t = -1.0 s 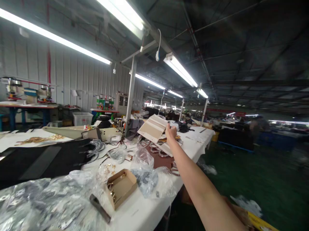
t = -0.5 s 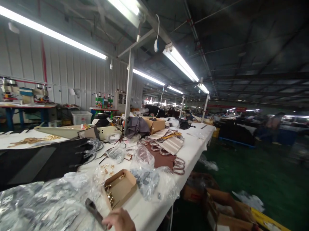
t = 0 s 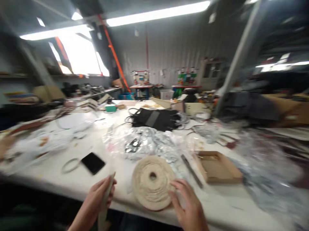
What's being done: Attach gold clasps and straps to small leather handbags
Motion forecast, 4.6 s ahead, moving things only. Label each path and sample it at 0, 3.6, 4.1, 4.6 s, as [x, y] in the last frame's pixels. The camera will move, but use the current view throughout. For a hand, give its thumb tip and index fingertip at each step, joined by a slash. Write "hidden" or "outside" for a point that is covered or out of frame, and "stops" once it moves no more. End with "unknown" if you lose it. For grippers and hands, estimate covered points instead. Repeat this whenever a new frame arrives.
small brown leather handbag: hidden outside [166, 204] [157, 209]

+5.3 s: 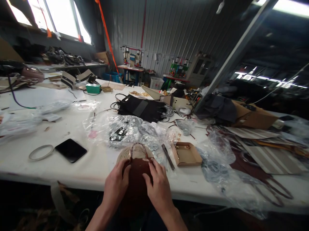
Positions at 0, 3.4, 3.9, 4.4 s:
small brown leather handbag: [137, 183] hidden hidden [137, 175]

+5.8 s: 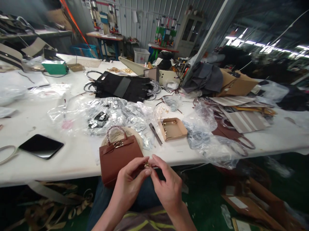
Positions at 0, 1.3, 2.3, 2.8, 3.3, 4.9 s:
gold clasp: [148, 166] [147, 172] hidden hidden [142, 178] hidden
left hand: [151, 170]/[150, 160] [144, 173]/[152, 169] [149, 183]/[152, 172] unknown
right hand: [153, 168]/[152, 156] [155, 173]/[148, 173] unknown

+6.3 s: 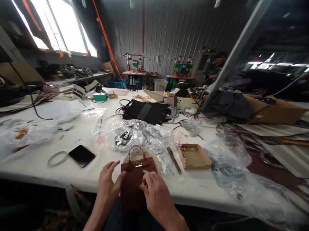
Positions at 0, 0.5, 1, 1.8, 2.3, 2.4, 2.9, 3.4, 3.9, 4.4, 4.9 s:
small brown leather handbag: [137, 183] [139, 184] [138, 189] [141, 195] [141, 193] [139, 193] [139, 192] [139, 191] [140, 193] [141, 192] [142, 194]
gold clasp: [144, 183] [153, 166] [154, 164] [146, 168] [145, 173] [144, 173] [143, 172] [142, 173] [143, 174] stops
left hand: [125, 171]/[121, 162] [129, 167]/[128, 172] [123, 168]/[122, 165] [133, 178]/[136, 173] [136, 174]/[136, 170] [136, 174]/[137, 170] [136, 173]/[138, 170] [137, 173]/[139, 171] [137, 174]/[138, 173] stops
right hand: [146, 185]/[141, 180] [152, 166]/[151, 164] [155, 163]/[155, 164] [146, 169]/[144, 165] [147, 175]/[144, 172] [147, 175]/[143, 173] [147, 174]/[142, 172] [145, 173]/[141, 175] [145, 176]/[141, 179] [143, 176]/[141, 180] [143, 178]/[139, 184]

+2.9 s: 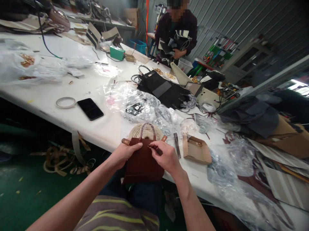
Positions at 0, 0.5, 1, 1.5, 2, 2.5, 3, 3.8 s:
small brown leather handbag: [143, 160] [144, 160] [144, 162] [143, 160] [144, 163] [144, 165] [143, 164] [143, 168]
gold clasp: [151, 146] [149, 146] [149, 147] [148, 146] [147, 147] [149, 149] [149, 152] [148, 175]
left hand: [146, 144]/[146, 142] [146, 144]/[146, 143] [146, 145]/[145, 144] [146, 144]/[144, 145] [146, 146]/[145, 145] [149, 152]/[148, 149] [148, 151]/[146, 148] [145, 171]/[142, 171]
right hand: [154, 148]/[149, 145] [152, 147]/[148, 147] [151, 149]/[147, 151] [149, 148]/[146, 151] [149, 150]/[143, 153] [152, 150]/[159, 145] [152, 152]/[155, 150] [152, 169]/[149, 167]

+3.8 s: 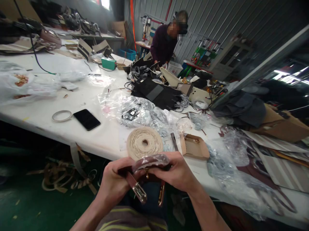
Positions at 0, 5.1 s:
right hand: [151, 170]/[148, 168] [186, 125]/[184, 125]

